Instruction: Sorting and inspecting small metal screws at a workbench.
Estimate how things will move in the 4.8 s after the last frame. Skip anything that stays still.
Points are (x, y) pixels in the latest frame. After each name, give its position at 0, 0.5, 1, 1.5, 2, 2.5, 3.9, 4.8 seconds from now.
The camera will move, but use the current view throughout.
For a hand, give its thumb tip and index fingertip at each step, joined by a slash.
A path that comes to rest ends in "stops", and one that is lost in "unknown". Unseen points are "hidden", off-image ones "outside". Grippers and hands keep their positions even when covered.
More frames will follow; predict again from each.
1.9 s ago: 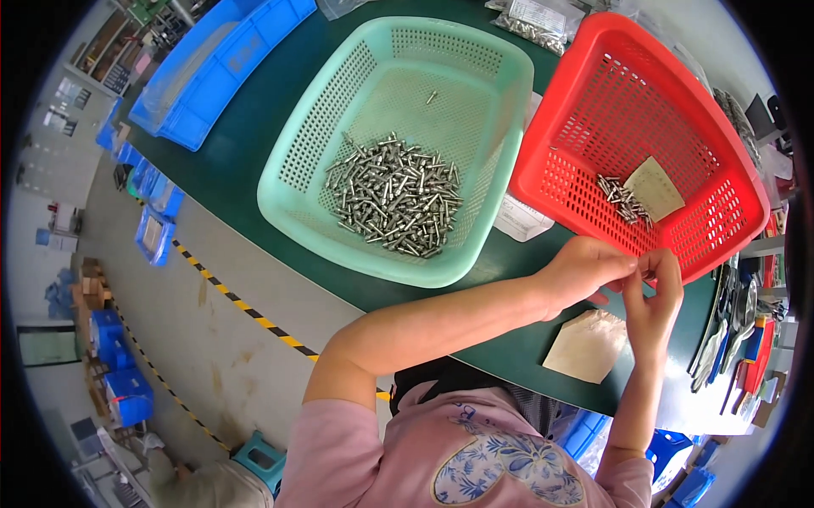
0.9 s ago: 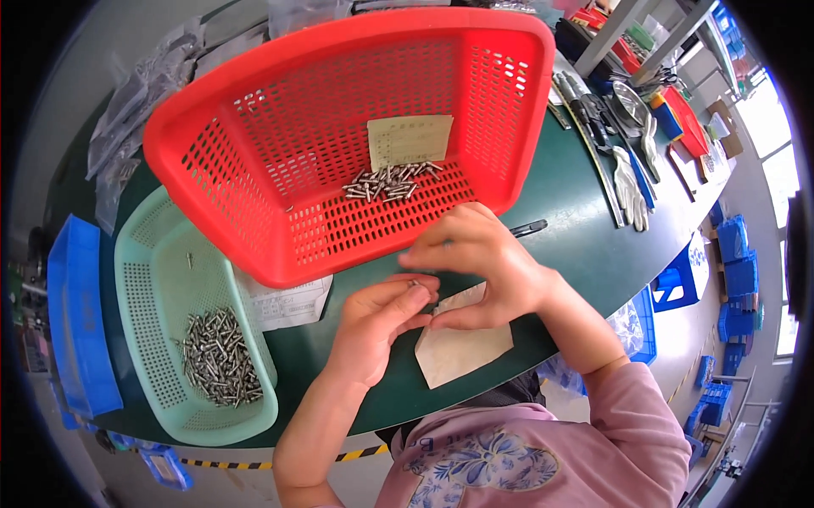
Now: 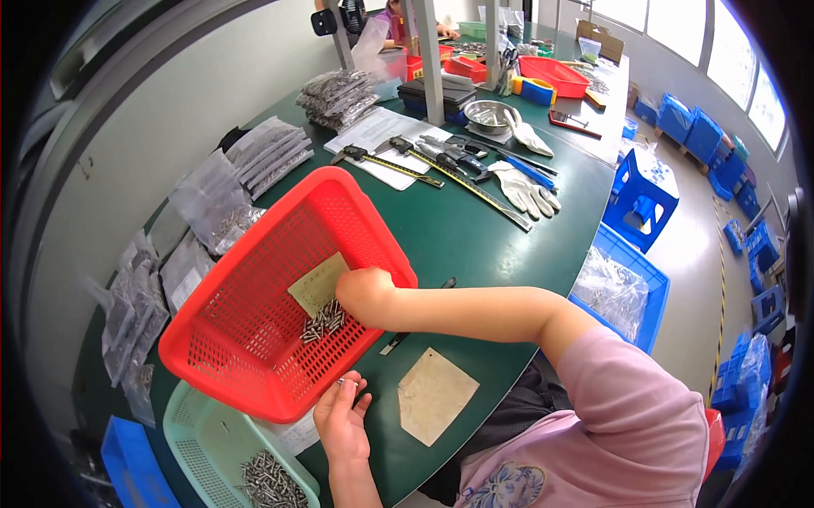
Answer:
first bunch of small metal screws: (341, 382) (364, 386) (375, 394) (362, 386) (376, 384) (380, 385) (389, 390) (390, 393)
left hand: (346, 381)/(350, 374) (360, 383)/(355, 371) (368, 391)/(369, 375) (356, 389)/(367, 374) (365, 389)/(381, 377) (367, 390)/(384, 376) (360, 394)/(394, 383) (354, 399)/(389, 383)
right hand: (360, 306)/(358, 301) (369, 376)/(390, 373) (380, 388)/(394, 391) (380, 386)/(354, 374) (388, 385)/(366, 373) (395, 386)/(369, 375) (391, 410)/(365, 381) (391, 402)/(373, 384)

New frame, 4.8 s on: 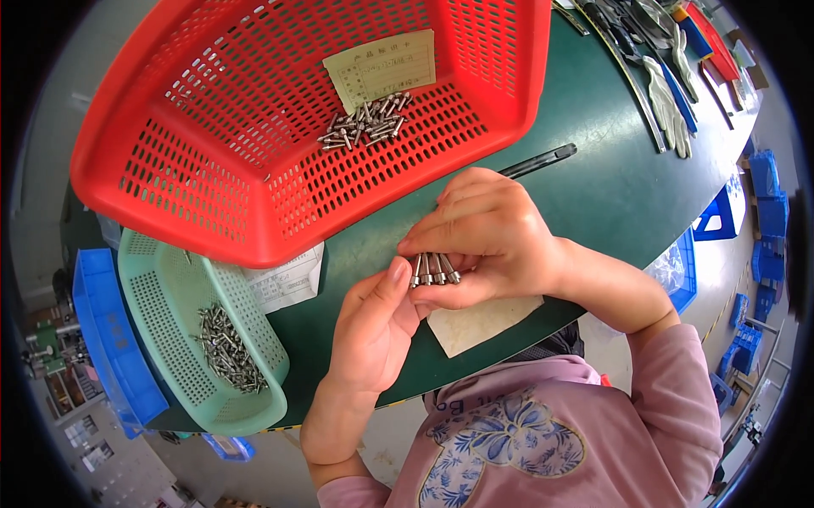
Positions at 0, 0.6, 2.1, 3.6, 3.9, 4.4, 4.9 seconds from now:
first bunch of small metal screws: (434, 269) (436, 273) (462, 312) hidden hidden hidden hidden
second bunch of small metal screws: hidden hidden hidden hidden hidden (418, 242) (406, 268)
left hand: (377, 261)/(434, 251) (378, 267)/(431, 253) (449, 287)/(462, 272) (359, 269)/(337, 248) (391, 235)/(380, 222) (379, 236)/(414, 219) (371, 251)/(409, 240)
right hand: (429, 282)/(416, 249) (422, 292)/(411, 248) (437, 267)/(398, 212) (419, 139)/(410, 128) (419, 126)/(420, 113) (424, 249)/(412, 237) (422, 276)/(386, 262)

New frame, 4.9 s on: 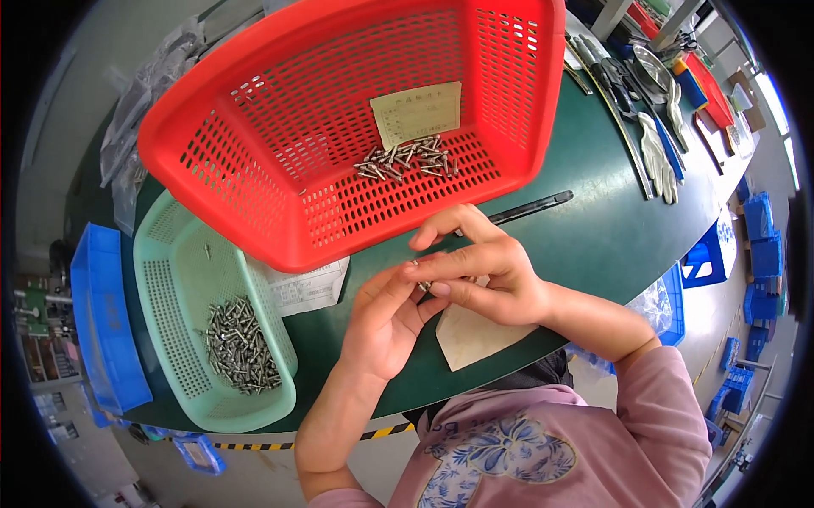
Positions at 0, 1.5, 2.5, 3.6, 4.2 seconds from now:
second bunch of small metal screws: (424, 283) (412, 265) (438, 285) (447, 324) (443, 321)
left hand: (393, 266)/(427, 260) (403, 267)/(423, 258) (420, 285)/(436, 284) (436, 312)/(449, 295) (436, 314)/(451, 293)
right hand: (436, 291)/(410, 273) (462, 175)/(469, 172) (432, 294)/(411, 258) (431, 340)/(422, 306) (434, 339)/(420, 304)

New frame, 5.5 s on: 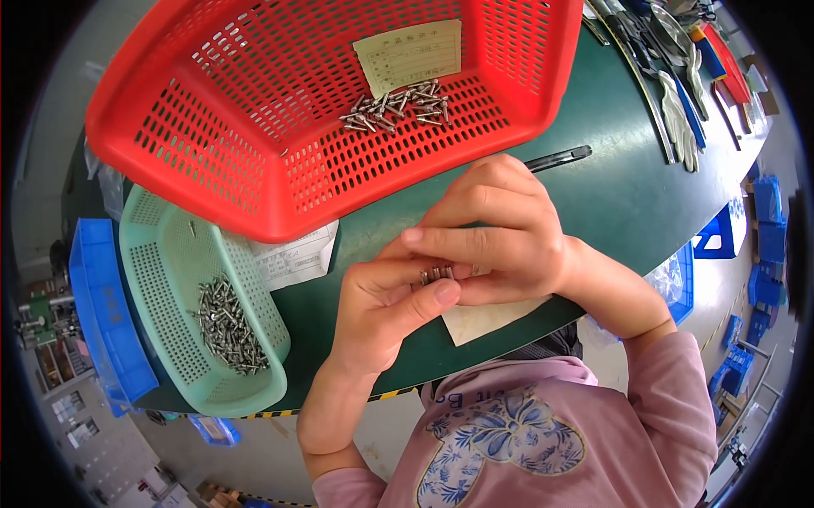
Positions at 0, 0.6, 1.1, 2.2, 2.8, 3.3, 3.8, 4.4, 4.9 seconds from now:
second bunch of small metal screws: (436, 274) (437, 278) (466, 301) (333, 295) hidden hidden hidden hidden hidden
third bunch of small metal screws: hidden hidden hidden hidden hidden hidden hidden (338, 202) (355, 217)
left hand: (447, 294)/(461, 273) (453, 290)/(465, 265) (451, 272)/(471, 258) (315, 278)/(310, 258) (347, 230)/(323, 205) (358, 193)/(351, 168) (390, 207)/(384, 181) (313, 196)/(318, 188) (317, 197)/(321, 194)
right hand: (441, 273)/(418, 241) (434, 276)/(417, 223) (434, 262)/(418, 192) (450, 213)/(434, 175) (438, 115)/(448, 106) (381, 162)/(400, 155) (374, 204)/(390, 196) (371, 218)/(387, 206) (371, 244)/(395, 212)

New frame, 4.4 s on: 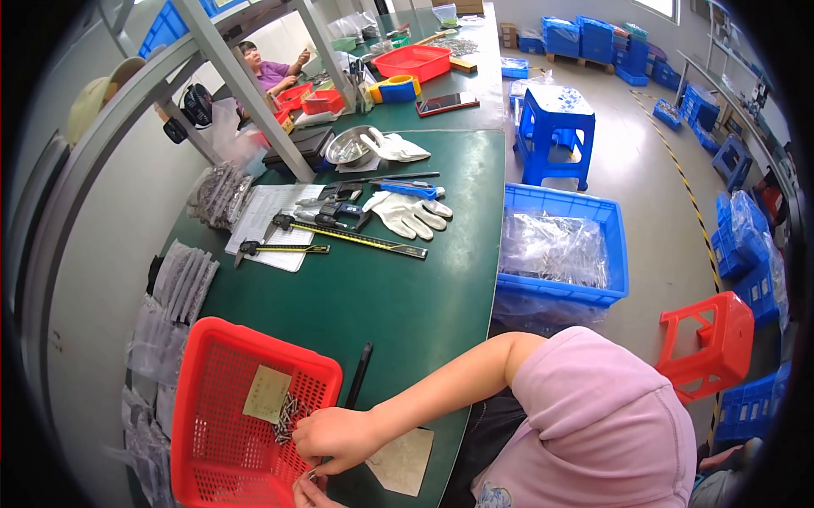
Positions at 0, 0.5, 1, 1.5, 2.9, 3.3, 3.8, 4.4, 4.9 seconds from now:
third bunch of small metal screws: (310, 475) (323, 476) (335, 477) (324, 466) (345, 462) (354, 465) (351, 465) (363, 482) (363, 483)
left hand: (301, 479)/(303, 473) (305, 478)/(311, 473) (318, 481)/(328, 470) (327, 468)/(334, 455) (342, 466)/(351, 457) (352, 467)/(361, 462) (332, 479)/(343, 464) (364, 478)/(349, 473) (364, 479)/(346, 472)
right hand: (324, 473)/(327, 462) (334, 483)/(328, 464) (352, 492)/(326, 479) (330, 429)/(306, 425) (356, 463)/(328, 461) (362, 473)/(328, 464) (362, 482)/(332, 466) (376, 499)/(349, 486) (378, 499)/(350, 486)

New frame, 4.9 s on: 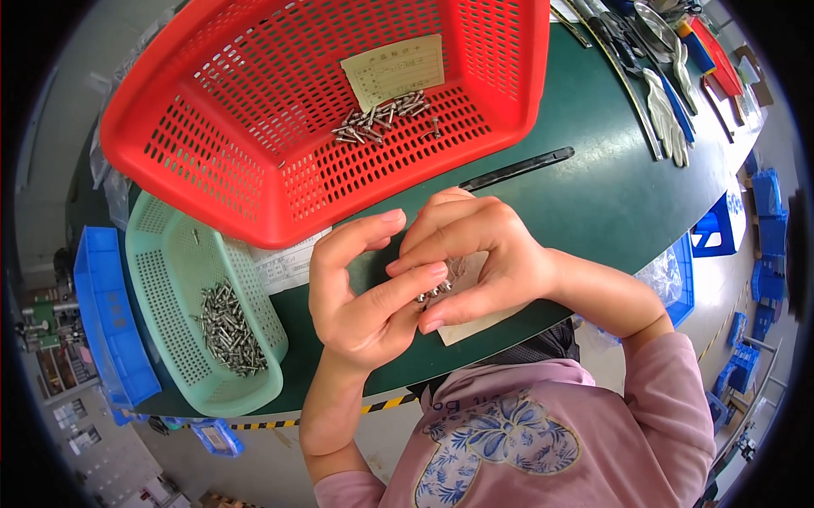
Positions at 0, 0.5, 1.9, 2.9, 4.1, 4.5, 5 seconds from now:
third bunch of small metal screws: (434, 292) (439, 268) (458, 300) hidden hidden hidden hidden
fourth bunch of small metal screws: hidden hidden hidden hidden (382, 199) (375, 205) (399, 208)
left hand: (433, 284)/(439, 263) (386, 272)/(398, 235) (445, 282)/(470, 260) (262, 269)/(247, 241) (367, 197)/(381, 179) (356, 195)/(373, 187) (376, 200)/(399, 191)
right hand: (426, 326)/(406, 279) (424, 280)/(417, 238) (436, 262)/(409, 215) (694, 500)/(728, 430) (395, 207)/(390, 193) (381, 133)/(366, 120) (415, 216)/(410, 205)

